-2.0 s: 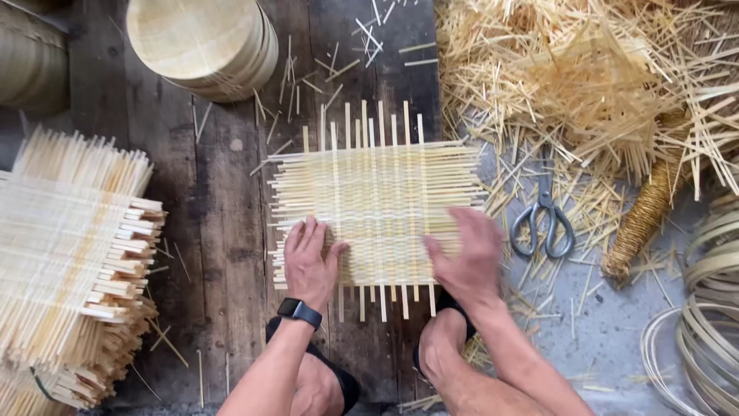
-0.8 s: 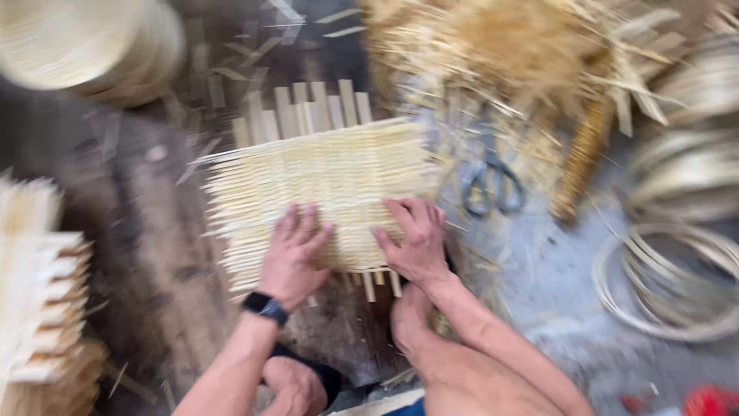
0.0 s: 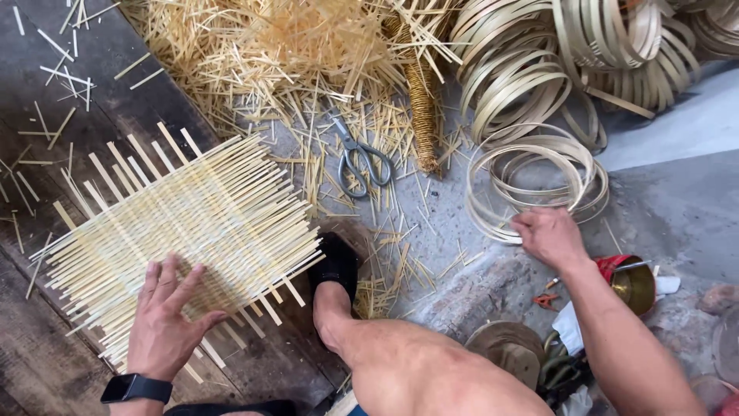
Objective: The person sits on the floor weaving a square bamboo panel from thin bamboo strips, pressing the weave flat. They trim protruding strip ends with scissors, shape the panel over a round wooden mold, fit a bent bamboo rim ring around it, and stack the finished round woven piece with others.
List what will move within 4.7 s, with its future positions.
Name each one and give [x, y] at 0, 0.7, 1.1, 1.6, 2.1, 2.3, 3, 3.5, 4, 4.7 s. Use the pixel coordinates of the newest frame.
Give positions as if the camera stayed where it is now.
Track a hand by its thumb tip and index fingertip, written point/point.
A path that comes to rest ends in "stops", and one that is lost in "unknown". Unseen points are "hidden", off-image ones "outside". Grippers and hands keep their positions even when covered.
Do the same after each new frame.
woven bamboo panel: [182, 245] [161, 265] stops
bamboo rim ring: [529, 185] [544, 165] [542, 154] [284, 376] [287, 352] [95, 228] [156, 241] [220, 233] stops
left hand: [224, 314]/[200, 264] [195, 305]/[161, 275] [166, 297]/[131, 267] [106, 303]/[162, 302] [88, 283]/[156, 328] outside/[33, 300] [21, 300]/[47, 274] [168, 270]/[155, 263] [174, 270]/[164, 266] [173, 273]/[169, 269]
right hand: [515, 220]/[520, 218] [574, 176]/[587, 175] [605, 119]/[611, 118] [151, 374]/[111, 338] [153, 337]/[148, 314] [216, 125]/[203, 167] [237, 189]/[236, 178] [265, 196]/[263, 181] stops

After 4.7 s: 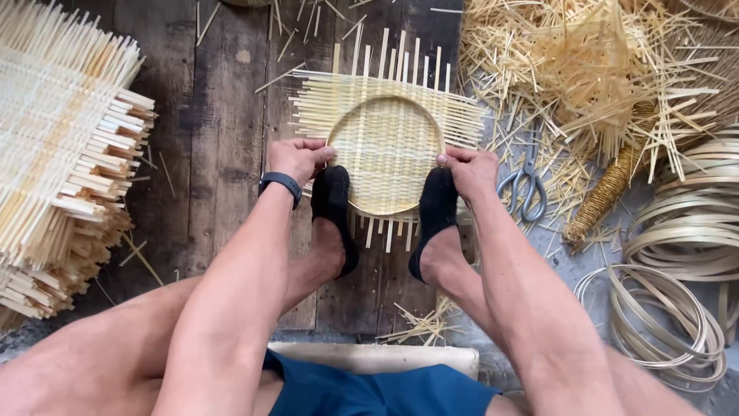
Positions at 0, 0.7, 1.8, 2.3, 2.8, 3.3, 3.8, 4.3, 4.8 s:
woven bamboo panel: [383, 146] [416, 128] [462, 83] [454, 130] [441, 120] [434, 127] [447, 132] [442, 138] [449, 139]
bamboo rim ring: [385, 156] [407, 153] [417, 110] [409, 148] [403, 145] [403, 151] [410, 157] stops
round dark wooden mold: hidden hidden hidden [409, 145] [404, 143] [404, 149] [410, 156] stops
gray metal scissors: [527, 177] [527, 177] [527, 177] [509, 174] [487, 236] [469, 179] [467, 155] [467, 172] [474, 184]
left hand: [332, 152]/[328, 147] [398, 99]/[396, 92] [420, 125]/[409, 107] [403, 183]/[427, 128] [421, 172]/[415, 118] [422, 178]/[410, 124] [420, 183]/[428, 133] [397, 193]/[431, 152] [417, 186]/[423, 136]
right hand: [440, 159]/[444, 149] [365, 214]/[371, 167] [571, 185]/[566, 194] [489, 202]/[511, 195] [475, 246]/[485, 248] [466, 193]/[481, 190] [467, 174]/[479, 167] [471, 180]/[478, 169] [474, 188]/[482, 177]

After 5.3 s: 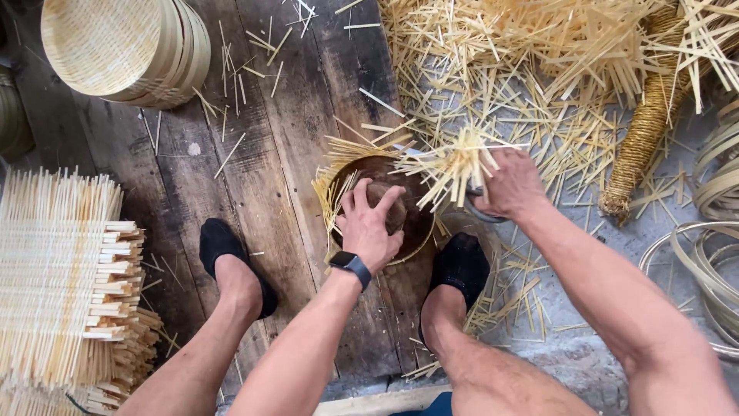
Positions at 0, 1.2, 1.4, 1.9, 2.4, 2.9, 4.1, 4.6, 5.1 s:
woven bamboo panel: [381, 208] [370, 218] [376, 223] [376, 223] [368, 221] [368, 226] [384, 229] [386, 228] [381, 207]
bamboo rim ring: [381, 210] [370, 219] [376, 223] [376, 223] [368, 221] [368, 226] [384, 229] [386, 228] [381, 207]
round dark wooden mold: [381, 209] [371, 218] [376, 224] [376, 223] [367, 221] [368, 226] [384, 229] [386, 229] [380, 206]
gray metal scissors: [468, 185] [461, 188] [437, 182] [428, 178] [439, 177] [433, 180] [531, 130] stops
left hand: [399, 242]/[399, 191] [385, 249]/[395, 202] [379, 257]/[404, 214] [397, 242]/[369, 187] [391, 258]/[371, 190] [377, 259]/[381, 202] [380, 171]/[370, 172] [332, 227]/[331, 222] [366, 252]/[368, 246]
right hand: [476, 191]/[483, 155] [469, 204]/[492, 174] [459, 194]/[473, 176] [458, 185]/[468, 167] [467, 184]/[474, 173] [455, 196]/[470, 178] [425, 207]/[430, 200] [434, 221]/[436, 216] [422, 232]/[418, 230]

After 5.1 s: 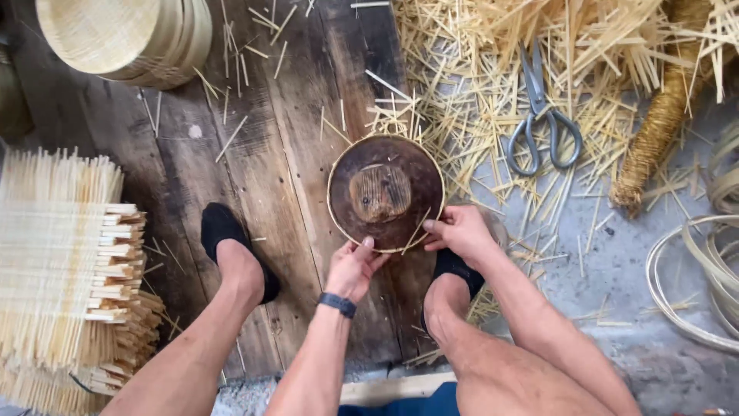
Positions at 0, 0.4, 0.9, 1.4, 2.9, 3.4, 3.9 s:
woven bamboo panel: [386, 194] [378, 198] [375, 196] [365, 192] [69, 15] [94, 35] [94, 35]
woven bamboo panel: [55, 257] [55, 257] [55, 257] [55, 257] [55, 257] [55, 257] [43, 303]
bamboo rim ring: [386, 194] [378, 198] [374, 196] [364, 192] [65, 15] [92, 38] [92, 38]
round dark wooden mold: [385, 193] [379, 195] [431, 204] [513, 188] hidden [398, 183] [404, 180]
left hand: [368, 239]/[371, 233] [357, 240]/[341, 207] [329, 195]/[343, 181] [332, 243]/[324, 218] [131, 75]/[141, 59] [333, 191]/[329, 182] [134, 274]/[141, 241]
right hand: [425, 220]/[421, 219] [428, 215]/[440, 198] [442, 220]/[445, 180] [556, 202]/[525, 181] unknown

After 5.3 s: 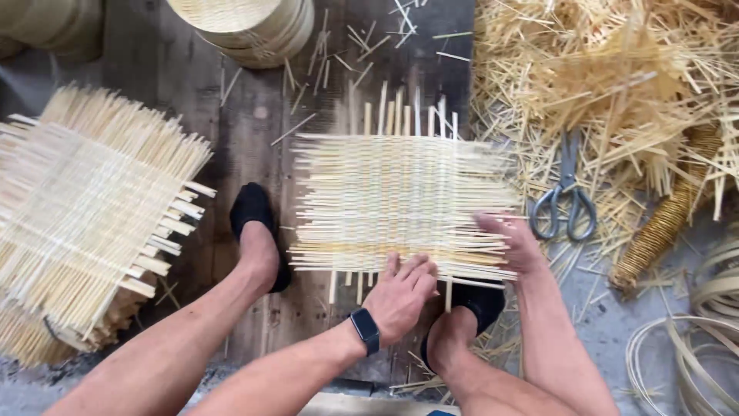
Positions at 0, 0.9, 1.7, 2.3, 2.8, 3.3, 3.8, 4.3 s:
woven bamboo panel: [398, 206] [420, 191] [414, 177] [404, 182] [400, 208] stops
bamboo rim ring: hidden hidden outside outside [538, 245] [492, 235] [449, 129] [415, 176]
left hand: [427, 290]/[430, 275] [387, 258]/[416, 207] [394, 257]/[412, 205] [390, 257]/[400, 206] [471, 146]/[483, 163] [447, 198]/[459, 189] [320, 153]/[352, 153] [314, 144]/[331, 163]
right hand: [493, 217]/[472, 212] [484, 211]/[480, 202] [669, 267]/[671, 261] [733, 405]/[725, 391] [606, 373]/[601, 311] [623, 197]/[576, 185] [589, 151]/[550, 178] [529, 183]/[507, 183]

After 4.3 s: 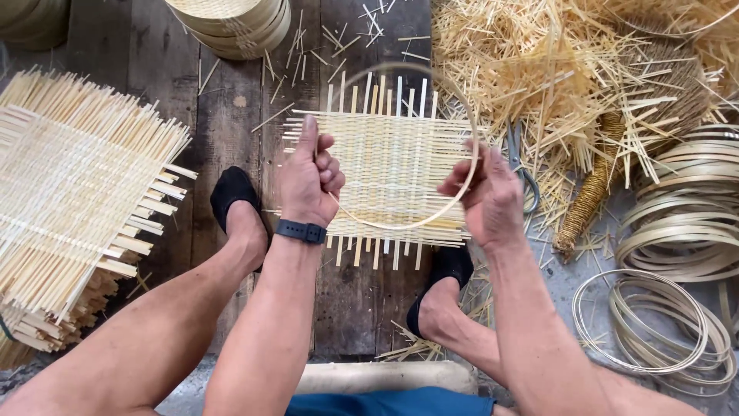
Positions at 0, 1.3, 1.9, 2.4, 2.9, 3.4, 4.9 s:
woven bamboo panel: [381, 176] [381, 176] [381, 176] [391, 154] [382, 152] [385, 172] [417, 166]
bamboo rim ring: [398, 146] [380, 187] [379, 196] [395, 182] [385, 184] [380, 189] [392, 181]
left hand: [301, 120]/[318, 138] [328, 188]/[321, 183] [327, 197]/[322, 193] [386, 140]/[387, 134] [380, 135]/[376, 142] [375, 149]/[359, 143] [395, 218]/[392, 163]
right hand: [491, 149]/[473, 151] [431, 182]/[436, 178] [427, 191]/[431, 186] [360, 235]/[360, 194] [388, 137]/[390, 132] [470, 123]/[463, 125] [466, 196]/[458, 205]

